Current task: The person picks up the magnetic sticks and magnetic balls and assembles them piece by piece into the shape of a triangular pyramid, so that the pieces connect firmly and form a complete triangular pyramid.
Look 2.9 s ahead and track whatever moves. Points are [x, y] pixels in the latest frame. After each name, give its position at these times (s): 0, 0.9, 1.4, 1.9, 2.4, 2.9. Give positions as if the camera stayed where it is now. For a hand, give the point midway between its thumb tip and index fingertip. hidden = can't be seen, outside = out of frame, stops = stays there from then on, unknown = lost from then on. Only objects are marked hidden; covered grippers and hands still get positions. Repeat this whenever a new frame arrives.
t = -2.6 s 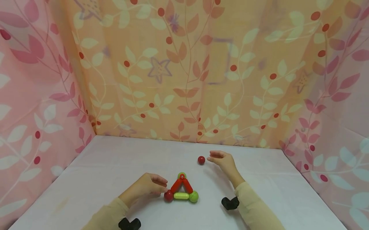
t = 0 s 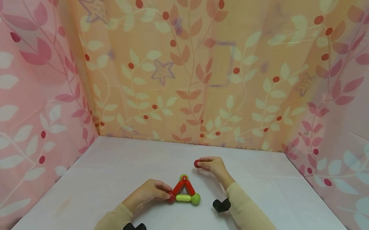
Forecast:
red magnetic ball: [198, 164] [192, 169] [188, 173] [186, 175] stops
right hand: [198, 162] [192, 167] [188, 171] [186, 173] [185, 175] [183, 176]

